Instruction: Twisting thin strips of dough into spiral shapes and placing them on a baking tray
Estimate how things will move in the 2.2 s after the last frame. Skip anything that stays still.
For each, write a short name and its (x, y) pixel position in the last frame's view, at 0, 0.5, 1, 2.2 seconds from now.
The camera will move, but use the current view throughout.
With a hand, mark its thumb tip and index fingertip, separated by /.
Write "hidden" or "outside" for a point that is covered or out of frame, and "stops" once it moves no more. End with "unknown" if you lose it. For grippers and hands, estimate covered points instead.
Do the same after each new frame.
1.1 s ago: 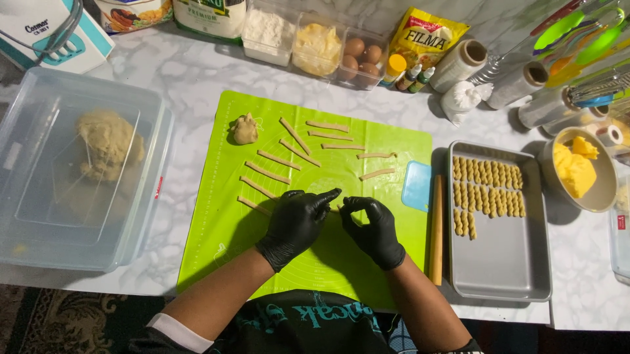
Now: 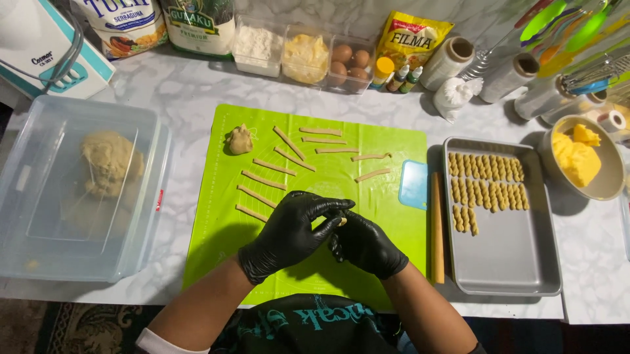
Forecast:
thin dough strip: (343, 220) (330, 214) (328, 219) (327, 210)
left hand: (342, 216)/(354, 204) (319, 207)/(324, 203) (324, 217)/(326, 207) (318, 212)/(327, 202)
right hand: (345, 212)/(335, 223) (343, 217)/(337, 213) (338, 216)/(338, 217) (338, 214)/(338, 208)

